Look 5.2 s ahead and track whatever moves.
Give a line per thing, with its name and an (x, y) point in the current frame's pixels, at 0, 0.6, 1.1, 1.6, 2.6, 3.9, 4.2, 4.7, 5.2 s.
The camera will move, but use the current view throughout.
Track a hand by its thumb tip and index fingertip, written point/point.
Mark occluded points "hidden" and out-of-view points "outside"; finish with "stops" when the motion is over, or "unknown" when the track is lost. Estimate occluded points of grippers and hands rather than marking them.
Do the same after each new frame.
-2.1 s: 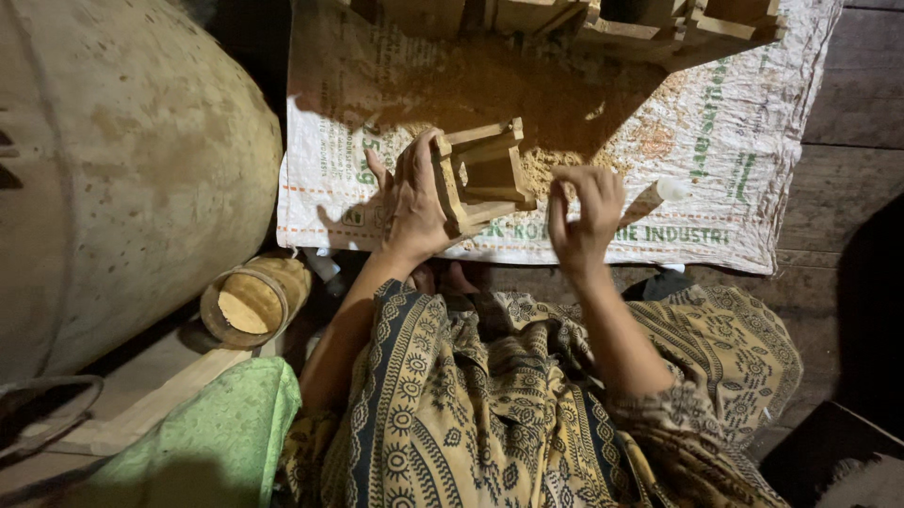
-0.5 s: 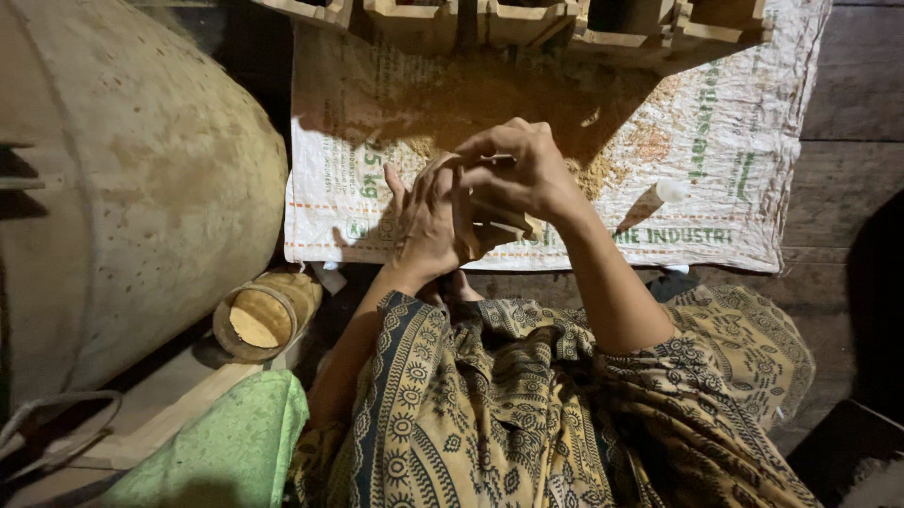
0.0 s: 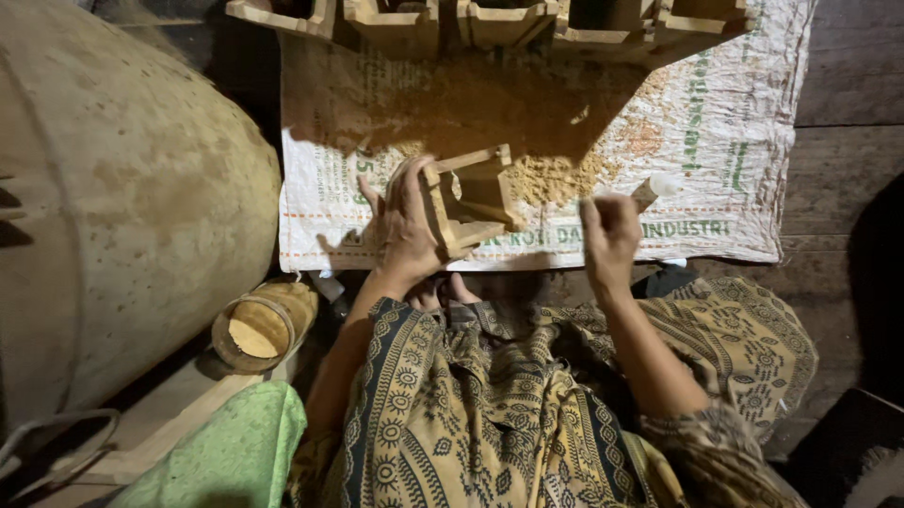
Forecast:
small white glue bottle: (655, 189) (664, 186) (556, 179) (537, 186) (531, 189) (553, 227) (546, 226) (561, 223) (493, 248)
left hand: (478, 232)/(427, 160) (466, 239)/(420, 168) (471, 239)/(419, 163) (471, 235)/(424, 162) (451, 232)/(424, 161) (483, 240)/(418, 152) (481, 233)/(419, 155) (472, 233)/(417, 160) (470, 227)/(423, 154)
right hand: (587, 198)/(592, 198) (648, 178)/(660, 174) (554, 189)/(565, 169) (537, 184)/(539, 172) (534, 186)/(536, 180) (551, 229)/(558, 217) (544, 228)/(551, 217) (558, 221)/(566, 211) (492, 250)/(498, 235)

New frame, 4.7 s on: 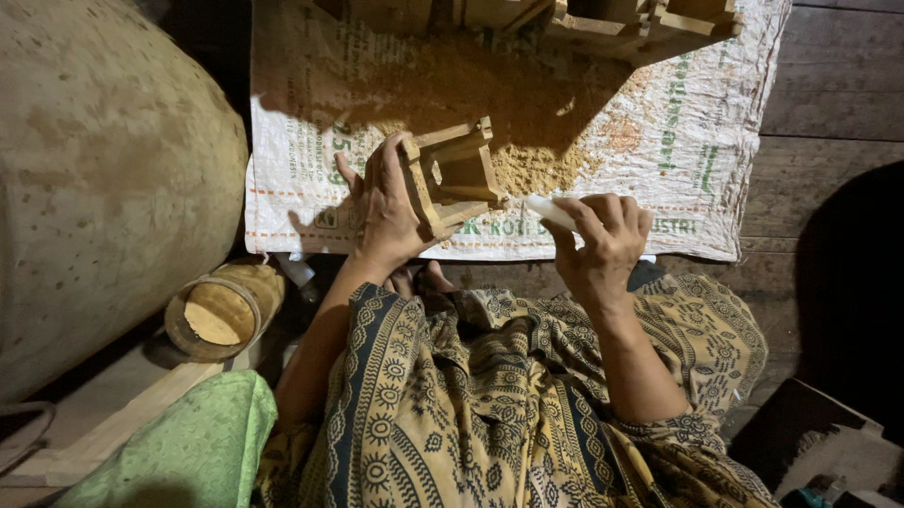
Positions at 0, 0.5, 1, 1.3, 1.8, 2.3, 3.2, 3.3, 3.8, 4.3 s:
wooden box with keyhole cutout: (452, 176) (459, 173) (456, 172) (459, 173) (459, 164) (455, 169) (451, 172) (449, 172) (439, 162) (435, 160)
small white glue bottle: (552, 213) (488, 234) (494, 230) (483, 233) (478, 179) (466, 159) (459, 158) (458, 158) (527, 201) (482, 223)
left hand: (457, 220)/(405, 140) (455, 214)/(411, 134) (458, 207)/(407, 130) (457, 209)/(408, 132) (474, 220)/(415, 131) (473, 222)/(413, 126) (472, 219)/(411, 126) (469, 218)/(409, 127) (458, 220)/(388, 135) (445, 228)/(381, 141)
right hand: (546, 211)/(555, 202) (482, 237)/(489, 223) (491, 233)/(499, 221) (483, 235)/(492, 225) (472, 184)/(482, 168) (464, 160)/(473, 147) (473, 156)/(470, 143) (468, 162)/(467, 146) (511, 206)/(529, 188) (473, 230)/(481, 212)

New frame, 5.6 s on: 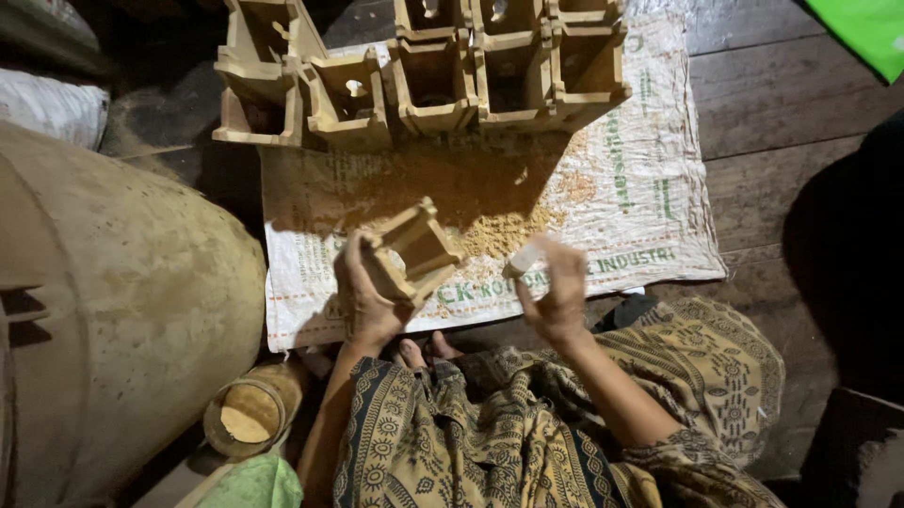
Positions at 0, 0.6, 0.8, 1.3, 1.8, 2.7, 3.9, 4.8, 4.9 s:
wooden box with keyhole cutout: (412, 255) (479, 250) (497, 230) outside (341, 3) (352, 25) (333, 164) (336, 180) (333, 184)
wooden box with keyhole cutout: (349, 103) (349, 103) (349, 103) (336, 104) (291, 216) (307, 268) (265, 304) (296, 305) (294, 306)
left hand: (424, 287)/(360, 230) (450, 303)/(389, 221) (380, 200)/(361, 166) (359, 124)/(354, 133) (311, 260)/(321, 246) (322, 284)/(316, 299) (317, 322)/(302, 339) (329, 326)/(317, 332) (329, 328)/(317, 333)
right hand: (514, 277)/(531, 242) (498, 282)/(504, 281) (522, 262)/(526, 256) outside (354, 28)/(360, 23) (410, 83)/(397, 63) (389, 166)/(390, 164) (383, 175)/(371, 193) (386, 176)/(375, 195)

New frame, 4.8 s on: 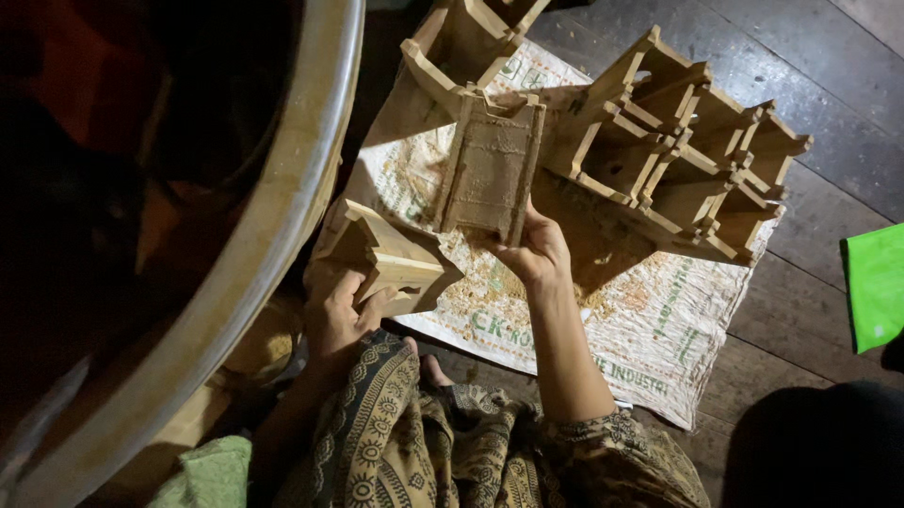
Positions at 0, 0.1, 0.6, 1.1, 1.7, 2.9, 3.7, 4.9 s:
wooden box with keyhole cutout: (490, 167) (487, 169) (599, 79) (621, 19) (600, 51) (595, 60) (596, 46) hidden
wooden box with keyhole cutout: (387, 262) (386, 263) (393, 263) (407, 266) (411, 267) (421, 266) (433, 266) (479, 274)
left hand: (391, 295)/(369, 292) (392, 298)/(370, 293) (406, 296)/(390, 299) (405, 294)/(387, 305) (398, 293)/(396, 288) (408, 292)/(387, 292) (422, 294)/(395, 307) (452, 292)/(434, 278)
right hand: (528, 189)/(501, 194) (533, 192)/(504, 199) (592, 102)/(599, 107) (629, 15)/(626, 20) (587, 89)/(573, 91) (600, 152)/(599, 136) (575, 89)/(564, 90) (556, 261)/(550, 250)

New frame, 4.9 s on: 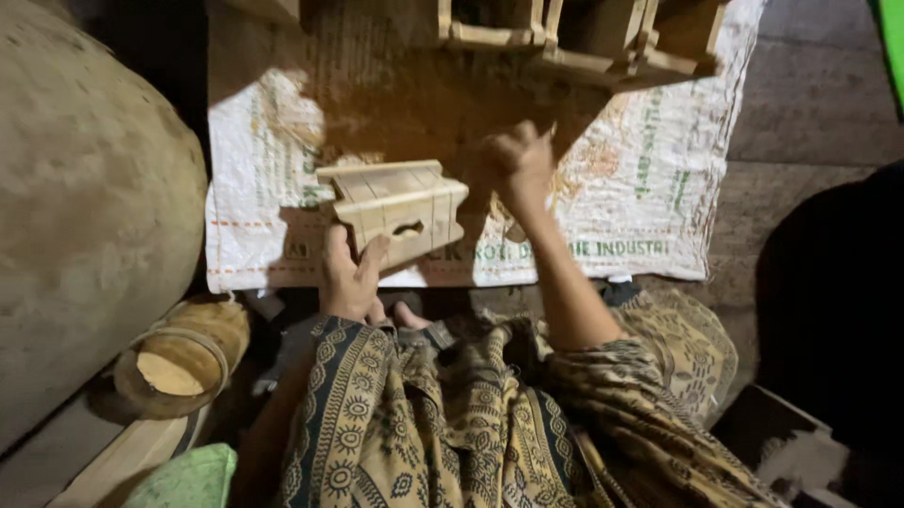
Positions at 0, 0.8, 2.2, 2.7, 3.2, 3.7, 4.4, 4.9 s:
wooden box with keyhole cutout: (397, 212) (404, 223) (415, 229) (414, 233) stops
left hand: (380, 241)/(359, 231) (392, 243)/(371, 221) (411, 272)/(363, 237) (412, 277)/(364, 245) (417, 269)/(354, 244) (420, 269)/(359, 235) (417, 272)/(361, 238) (416, 275)/(362, 241)
right hand: (503, 157)/(491, 147) (484, 194)/(487, 184) (465, 207)/(479, 183) (462, 212)/(475, 198) (462, 232)/(482, 191) (449, 240)/(460, 202) (439, 262)/(443, 222) (438, 251)/(442, 212)

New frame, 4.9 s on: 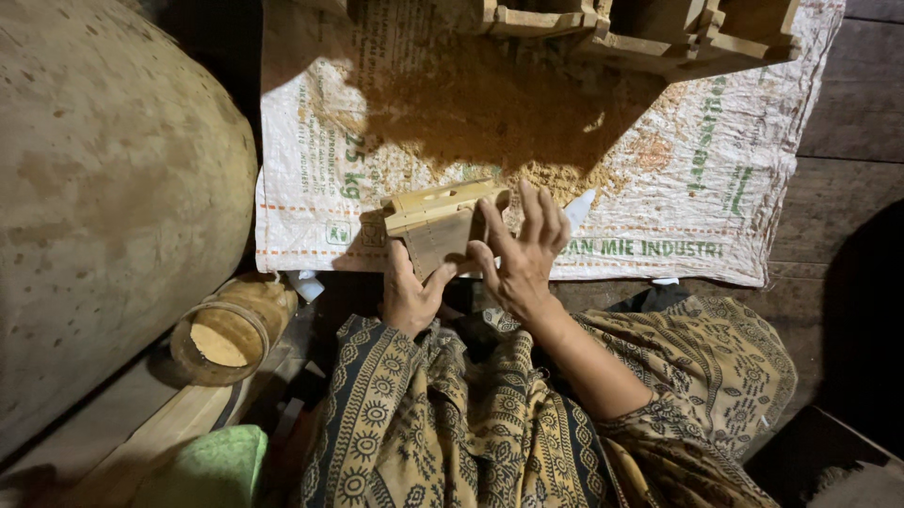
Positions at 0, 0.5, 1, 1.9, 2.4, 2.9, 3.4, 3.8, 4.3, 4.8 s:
left hand: (448, 266)/(398, 230) (447, 266)/(399, 231) (451, 265)/(396, 229) (440, 267)/(403, 229) (442, 266)/(416, 240) (444, 258)/(415, 223) (456, 258)/(420, 222) (444, 268)/(416, 229) (444, 281)/(419, 224) (442, 280)/(424, 232)
right hand: (471, 243)/(477, 204) (459, 251)/(460, 213) (486, 237)/(496, 202) (436, 257)/(437, 217) (436, 251)/(437, 204) (482, 214)/(483, 194) (529, 179)/(538, 183) (452, 206)/(460, 206) (427, 206)/(444, 195) (416, 219)/(438, 195)

